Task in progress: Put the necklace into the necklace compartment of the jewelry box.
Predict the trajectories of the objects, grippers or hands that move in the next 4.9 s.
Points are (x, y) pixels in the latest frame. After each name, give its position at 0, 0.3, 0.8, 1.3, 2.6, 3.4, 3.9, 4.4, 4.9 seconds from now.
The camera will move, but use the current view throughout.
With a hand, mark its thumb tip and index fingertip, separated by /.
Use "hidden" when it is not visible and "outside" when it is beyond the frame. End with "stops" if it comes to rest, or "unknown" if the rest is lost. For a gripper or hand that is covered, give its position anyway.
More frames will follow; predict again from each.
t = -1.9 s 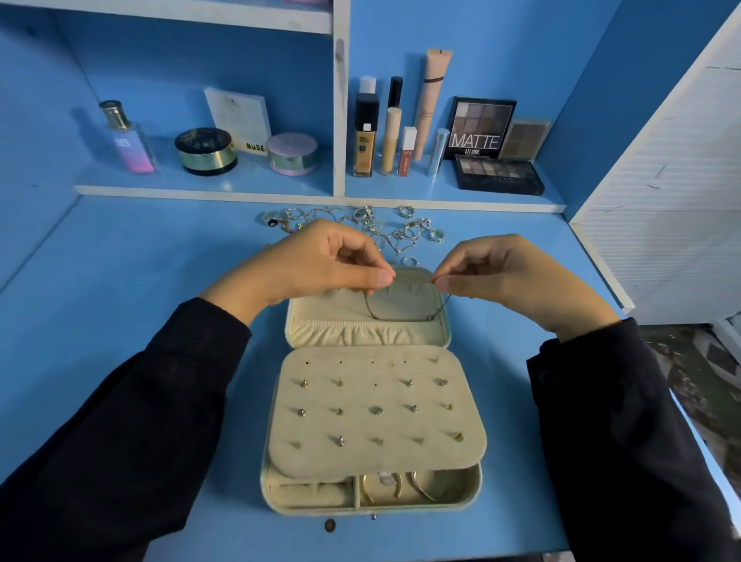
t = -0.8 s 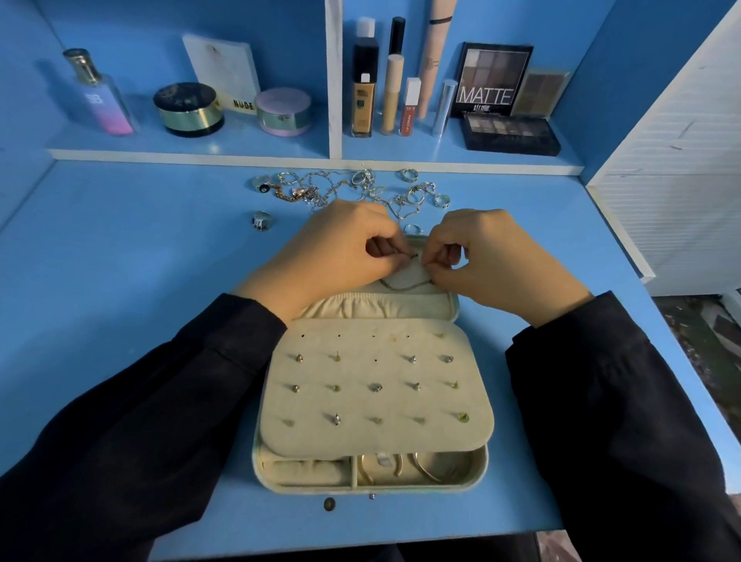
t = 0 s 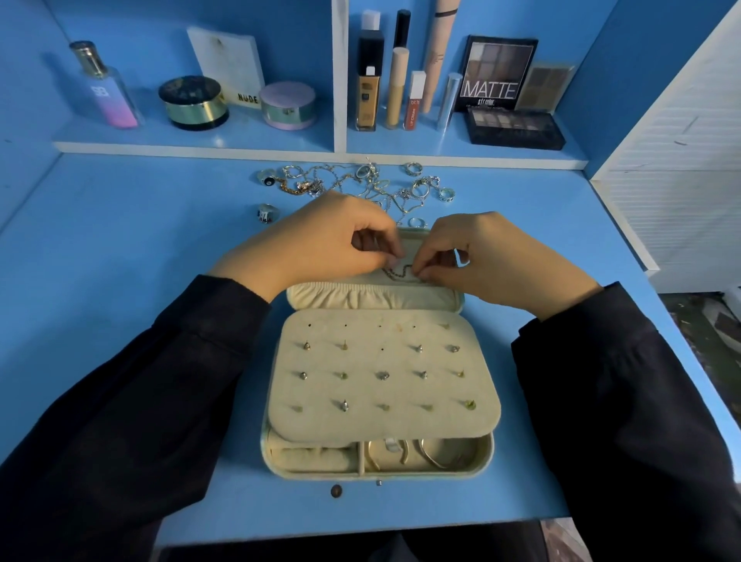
short beaded chain necklace: (402, 273) (430, 274) (425, 270) (424, 280) (423, 264) (421, 262) (423, 262) (426, 269) (426, 269)
left hand: (393, 264)/(403, 258) (414, 279)/(407, 268) (400, 289)/(407, 279) (391, 280)/(397, 281) (411, 297)/(416, 286) (397, 295)/(399, 290) (395, 293)/(401, 286) (395, 202)/(408, 198) (392, 206)/(404, 197)
right hand: (425, 275)/(415, 274) (443, 257)/(431, 258) (444, 271)/(429, 272) (435, 281)/(411, 288) (446, 283)/(425, 287) (439, 286)/(414, 288) (437, 287)/(420, 285) (459, 209)/(446, 198) (435, 209)/(418, 202)

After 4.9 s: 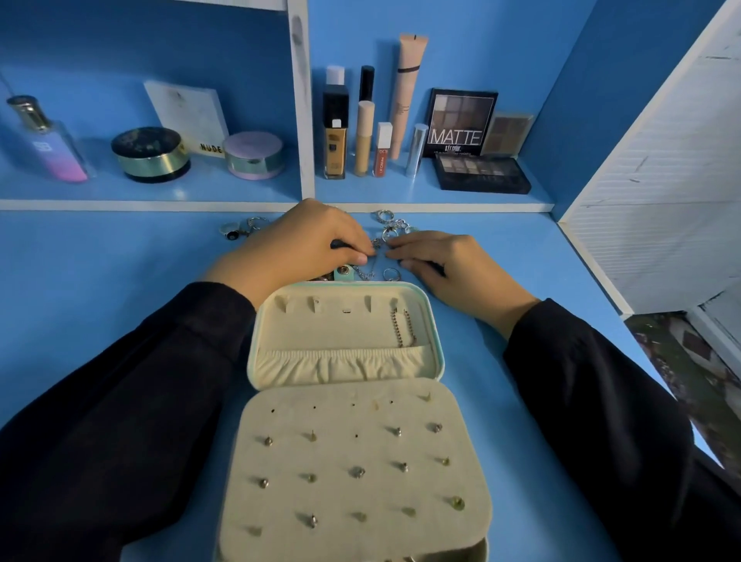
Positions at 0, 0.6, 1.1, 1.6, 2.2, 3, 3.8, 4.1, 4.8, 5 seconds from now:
gold chain necklace with thin ends: (373, 257) (378, 250) (378, 244) (386, 227) (403, 236) (382, 222) (384, 211) (367, 207) (411, 256) (432, 256)
left hand: (364, 258)/(376, 247) (366, 250)/(370, 252) (371, 227)/(376, 232) (377, 219)/(384, 221) (379, 250)/(385, 250) (388, 200)/(393, 199) (376, 218)/(381, 211) (373, 176)/(377, 167) (380, 245)/(389, 243) (382, 243)/(391, 241)
right hand: (408, 258)/(391, 251) (410, 251)/(402, 255) (390, 245)/(386, 242) (406, 218)/(405, 222) (491, 208)/(483, 213) (389, 221)/(393, 221) (458, 185)/(460, 189) (462, 186)/(462, 189) (480, 177)/(481, 182) (481, 179)/(483, 184)

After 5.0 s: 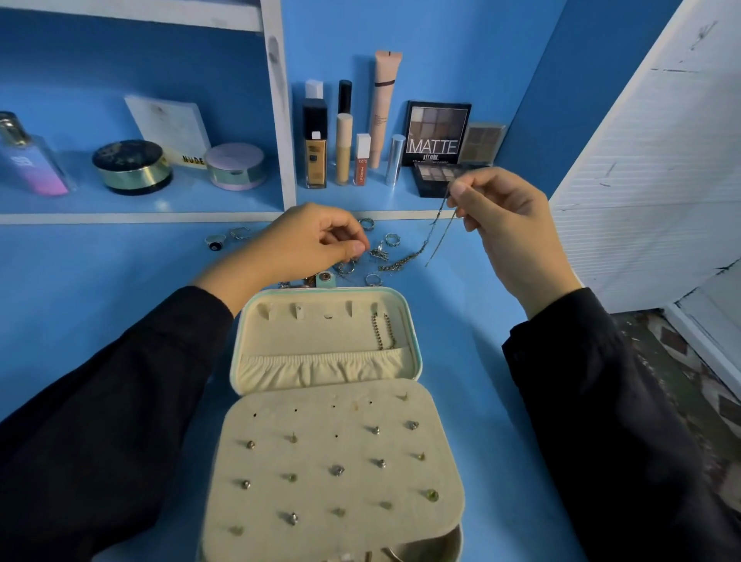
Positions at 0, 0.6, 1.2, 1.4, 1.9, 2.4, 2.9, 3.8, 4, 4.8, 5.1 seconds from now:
gold chain necklace with thin ends: (403, 262) (415, 259) (371, 238) (351, 216) (313, 216) (301, 322) (305, 326) (321, 337) (319, 338) (331, 347) (347, 330)
left hand: (362, 249)/(371, 248) (411, 260)/(420, 245) (380, 230)/(385, 218) (360, 194)/(364, 180) (325, 187)/(331, 179) (325, 282)/(326, 284) (331, 280)/(336, 279) (318, 323)/(338, 313) (306, 334)/(321, 321) (304, 359)/(308, 355) (320, 360)/(321, 347)
right hand: (453, 187)/(454, 192) (440, 182)/(440, 186) (465, 176)/(463, 180) (464, 179)/(461, 180) (427, 199)/(424, 201) (357, 291)/(358, 297) (394, 291)/(392, 299) (367, 322)/(356, 325) (364, 333)/(354, 332) (362, 338)/(337, 356) (376, 329)/(354, 334)

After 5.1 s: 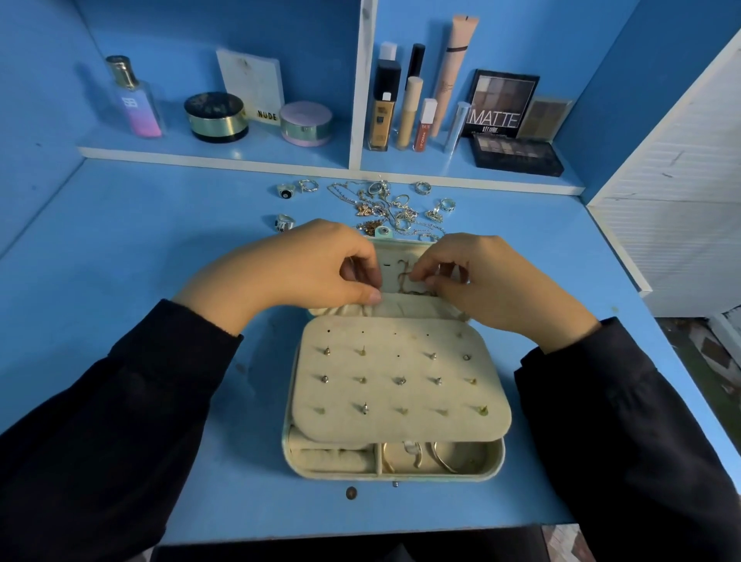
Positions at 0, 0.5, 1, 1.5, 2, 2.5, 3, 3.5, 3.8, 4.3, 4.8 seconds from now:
silver pendant necklace: (411, 227) (411, 227) (411, 227) (411, 227) (411, 227) (429, 219) (436, 191) (415, 203) (426, 218) (439, 206) (448, 223)
left hand: (381, 298)/(383, 287) (384, 296)/(388, 296) (395, 305)/(398, 299) (395, 303)/(399, 296) (413, 216)/(419, 212) (414, 217)/(425, 212) (419, 202)/(424, 198) (405, 156)/(408, 153) (393, 134)/(395, 132) (391, 139)/(395, 135) (389, 170)/(393, 168)
right hand: (431, 279)/(411, 281) (425, 289)/(399, 290) (431, 294)/(412, 294) (427, 291)/(415, 289) (453, 227)/(452, 230) (456, 222)/(453, 226) (472, 185)/(473, 191) (462, 211)/(462, 211) (476, 218)/(477, 219) (524, 160)/(525, 160) (504, 191)/(498, 190)

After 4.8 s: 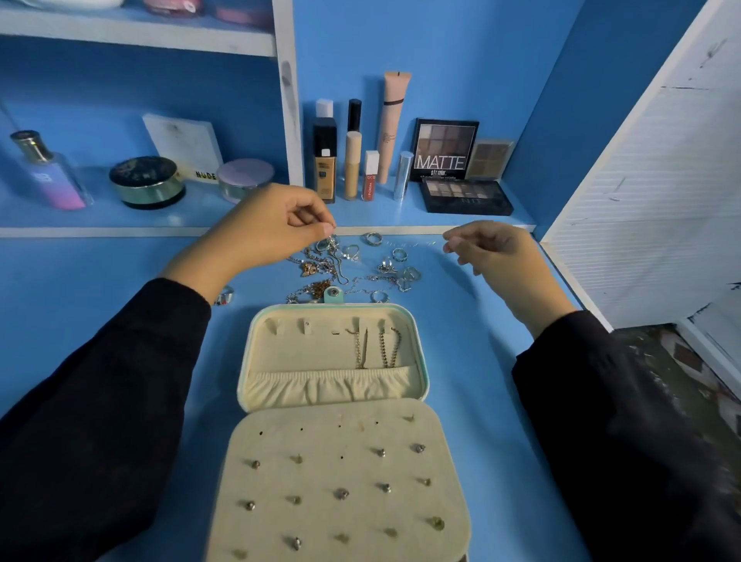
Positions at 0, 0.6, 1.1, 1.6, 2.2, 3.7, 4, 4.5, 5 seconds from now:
silver pendant necklace: (399, 277) (395, 276) (397, 278) (399, 283) (389, 277) (461, 236) (451, 256) (401, 242) (453, 264)
silver ring: (412, 275) (410, 275) (413, 264) (415, 253) hidden (434, 274) stops
left hand: (332, 229)/(335, 227) (328, 241)/(331, 238) (380, 262)/(388, 254) (395, 282)/(400, 269) (372, 276)/(380, 272) (327, 209)/(329, 210) (357, 200)/(357, 198) (400, 224)/(403, 220) (403, 229)/(407, 229)
right hand: (454, 240)/(447, 239) (423, 279)/(419, 278) (425, 259)/(420, 262) (427, 246)/(422, 251) (402, 282)/(413, 284) (475, 232)/(468, 235) (465, 252)/(459, 257) (395, 251)/(397, 248) (463, 199)/(463, 203)

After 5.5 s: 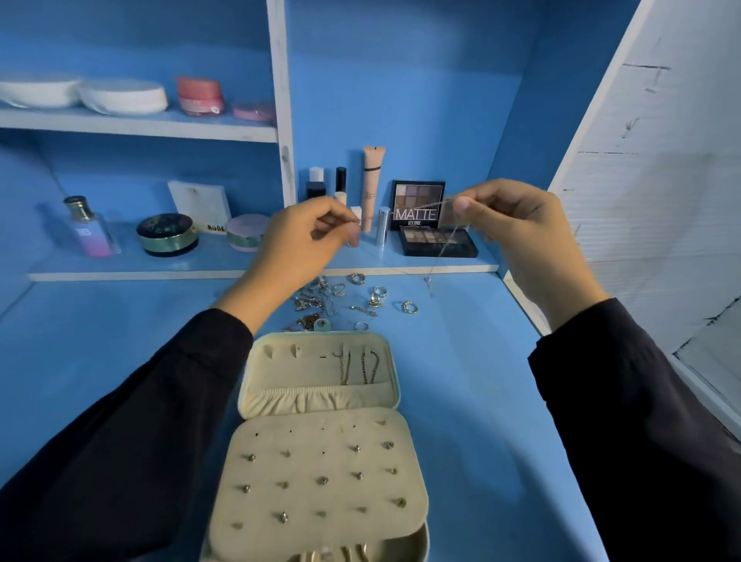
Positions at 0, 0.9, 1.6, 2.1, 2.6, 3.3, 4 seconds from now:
silver pendant necklace: (428, 279) (277, 419) (305, 401) (299, 404) (301, 403) (300, 387) (297, 378)
left hand: (354, 227)/(356, 223) (243, 326)/(246, 321) (273, 332)/(275, 335) (279, 366)/(281, 371) (281, 367)/(287, 367) (287, 378)/(287, 383) (288, 374)/(288, 375)
right hand: (458, 201)/(457, 206) (333, 330)/(328, 327) (322, 328)/(324, 331) (322, 363)/(322, 365) (311, 383)/(307, 377) (307, 385)/(310, 382) (306, 377)/(304, 368)

